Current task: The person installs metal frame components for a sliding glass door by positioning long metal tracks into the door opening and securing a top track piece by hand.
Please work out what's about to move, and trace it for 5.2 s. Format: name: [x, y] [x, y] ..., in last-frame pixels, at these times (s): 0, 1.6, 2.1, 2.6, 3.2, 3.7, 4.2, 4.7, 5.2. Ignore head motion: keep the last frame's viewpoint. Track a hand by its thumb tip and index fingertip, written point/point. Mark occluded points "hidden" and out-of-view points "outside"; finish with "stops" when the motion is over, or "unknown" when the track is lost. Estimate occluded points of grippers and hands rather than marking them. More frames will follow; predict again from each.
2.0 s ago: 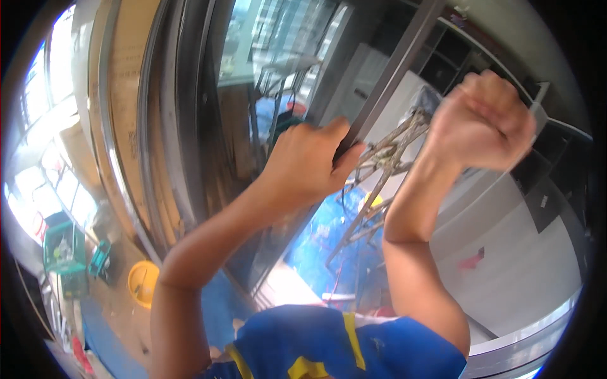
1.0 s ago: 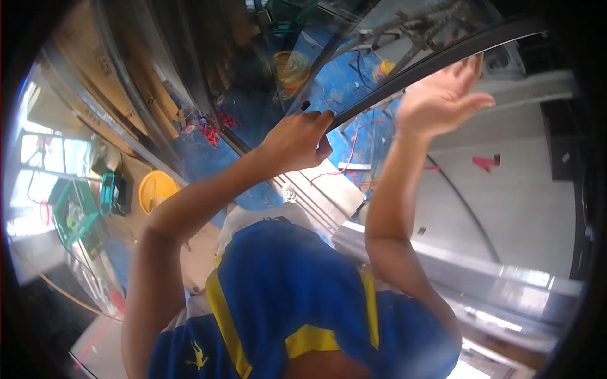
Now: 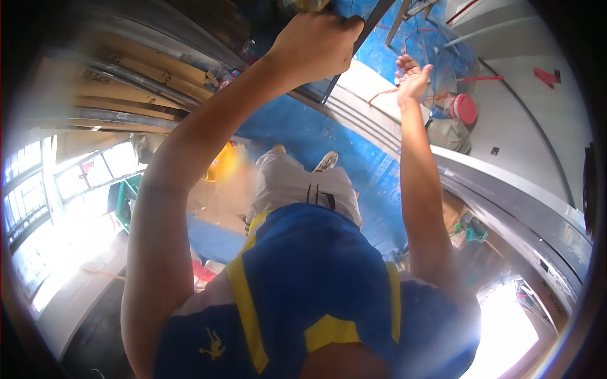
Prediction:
dark-framed sliding glass door panel: [275, 38] [311, 83] [311, 81] [323, 91] [279, 52] [264, 47] [308, 65] [344, 98] [343, 97]
left hand: [343, 36]/[345, 35] [330, 81]/[330, 83] [328, 89]/[329, 91] [326, 87]/[328, 90] [327, 75]/[325, 69] [319, 68]/[312, 64] [328, 87]/[329, 80] [242, 80]/[234, 73] [215, 98]/[208, 94]
right hand: [427, 63]/[400, 53] [374, 99]/[364, 90] [363, 98]/[354, 92] [344, 76]/[337, 78] [339, 100]/[336, 85] [343, 82]/[344, 73] [349, 102]/[353, 94] [374, 107]/[375, 103] [402, 120]/[400, 117]

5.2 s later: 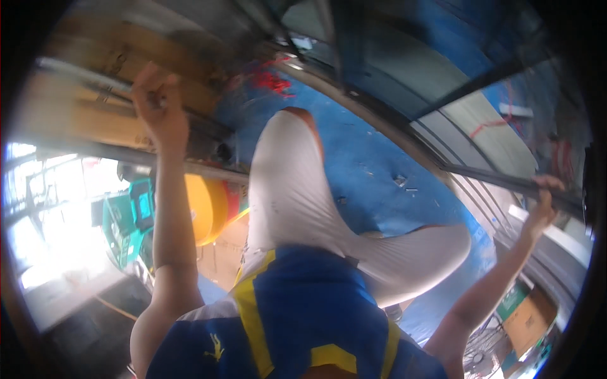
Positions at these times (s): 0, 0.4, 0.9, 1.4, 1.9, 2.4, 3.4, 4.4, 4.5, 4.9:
dark-framed sliding glass door panel: [493, 118] [480, 157] hidden hidden hidden hidden hidden hidden hidden hidden
long grey metal track strip: hidden hidden [163, 67] [163, 67] [148, 33] [127, 8] outside [51, 105] [50, 108] [43, 127]
long grey metal track strip: hidden hidden [160, 70] [160, 70] [145, 38] [125, 13] outside [54, 110] [53, 113] [46, 138]
left hand: [171, 80]/[155, 70] [85, 129]/[68, 150] unknown
right hand: [543, 191]/[542, 183] [556, 203]/[556, 196] [523, 224]/[526, 216] [563, 240]/[557, 236] [570, 266]/[562, 257] [356, 302]/[350, 213] unknown

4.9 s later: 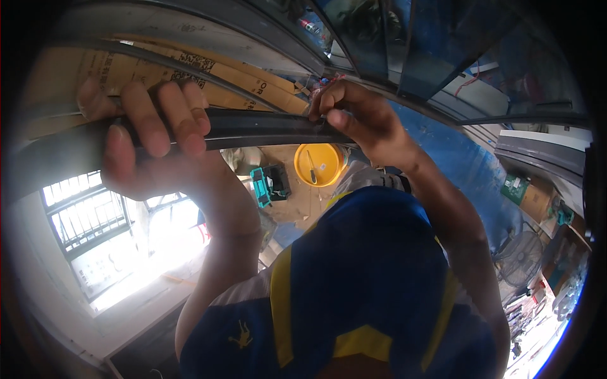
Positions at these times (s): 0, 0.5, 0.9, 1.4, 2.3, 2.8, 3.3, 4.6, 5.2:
long grey metal track strip: [223, 128] [227, 124] [217, 116] [216, 117] [214, 148] [220, 149] [220, 151] [231, 149] [233, 128]
long grey metal track strip: [223, 135] [227, 127] [217, 118] [216, 120] [213, 154] [219, 157] [220, 157] [231, 156] [233, 132]
clear protective plastic film: hidden hidden hidden hidden hidden hidden hidden [308, 141] [326, 137]
left hand: [115, 154]/[105, 89] [121, 110]/[122, 57] [123, 82]/[125, 49] [116, 85]/[121, 52] [110, 156]/[121, 110] [125, 152]/[143, 85] [126, 154]/[139, 84] [118, 175]/[133, 77] [135, 114]/[164, 83]
right hand: [322, 126]/[321, 112] [318, 130]/[322, 123] [329, 131]/[320, 117] [317, 128]/[320, 121] [330, 162]/[328, 148] [328, 132]/[330, 134] [335, 180]/[318, 148] [306, 140]/[307, 135] [357, 96]/[348, 103]

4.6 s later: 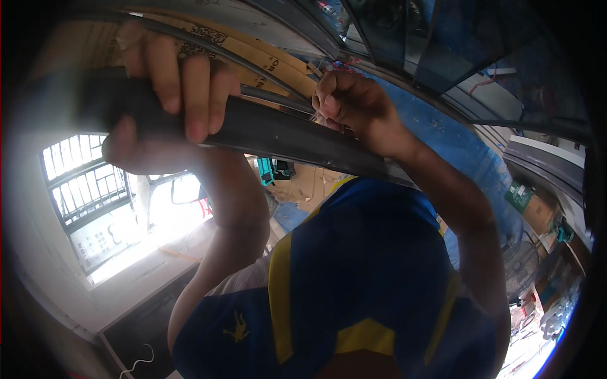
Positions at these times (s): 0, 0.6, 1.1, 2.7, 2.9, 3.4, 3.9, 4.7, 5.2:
long grey metal track strip: [237, 123] [238, 103] [245, 117] [191, 157] [186, 123] outside outside hidden hidden
long grey metal track strip: [237, 131] [240, 107] [252, 123] [231, 155] [222, 115] [182, 12] hidden hidden hidden
clear protective plastic film: [322, 118] [341, 117] [353, 94] [313, 33] [281, 22] hidden hidden hidden hidden
left hand: [115, 140]/[141, 32] [140, 78]/[173, 47] [114, 152]/[153, 106] [185, 191]/[230, 137] [202, 165]/[247, 105] [302, 61]/[307, 45] [325, 27]/[299, 23] [330, 22]/[295, 16] [200, 8]/[180, 22]
right hand: [321, 116]/[321, 112] [377, 78]/[366, 83] [381, 48]/[381, 60] [325, 40]/[320, 30] [289, 40]/[279, 28] [197, 31]/[197, 15] outside outside unknown

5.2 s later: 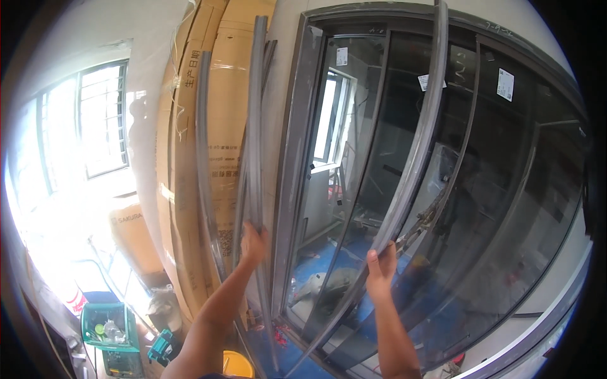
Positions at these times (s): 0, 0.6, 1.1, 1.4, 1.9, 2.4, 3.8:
long grey metal track strip: [408, 194] [399, 179] [421, 166] [456, 172] [455, 172] [449, 169] [422, 166]
long grey metal track strip: [254, 189] [259, 174] stops
clear protective plastic film: hidden hidden hidden hidden [484, 9] [479, 6] [453, 22]
left hand: [263, 230]/[246, 220] [266, 202]/[254, 191] [430, 173]/[429, 145] [452, 190]/[451, 141] [451, 198]/[457, 143] [441, 195]/[447, 139] [418, 190]/[426, 137]
right hand: [370, 249]/[376, 243] [360, 247]/[370, 245] [478, 123]/[473, 124] [493, 5]/[494, 14] outside/[486, 5] outside/[483, 2] [460, 20]/[473, 33]

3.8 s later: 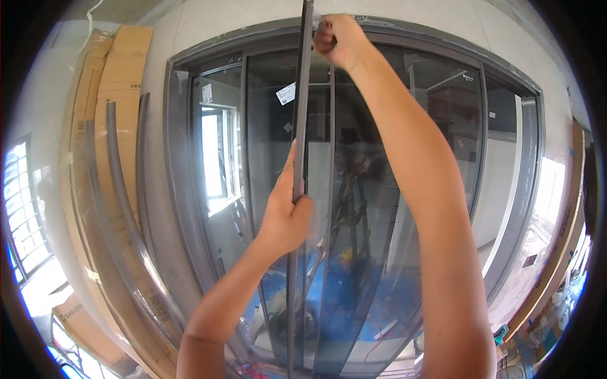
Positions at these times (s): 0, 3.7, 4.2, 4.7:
long grey metal track strip: [300, 175] outside hidden hidden
clear protective plastic film: [316, 27] outside outside outside
right hand: [323, 23]/[337, 31] outside [440, 348]/[445, 342] outside

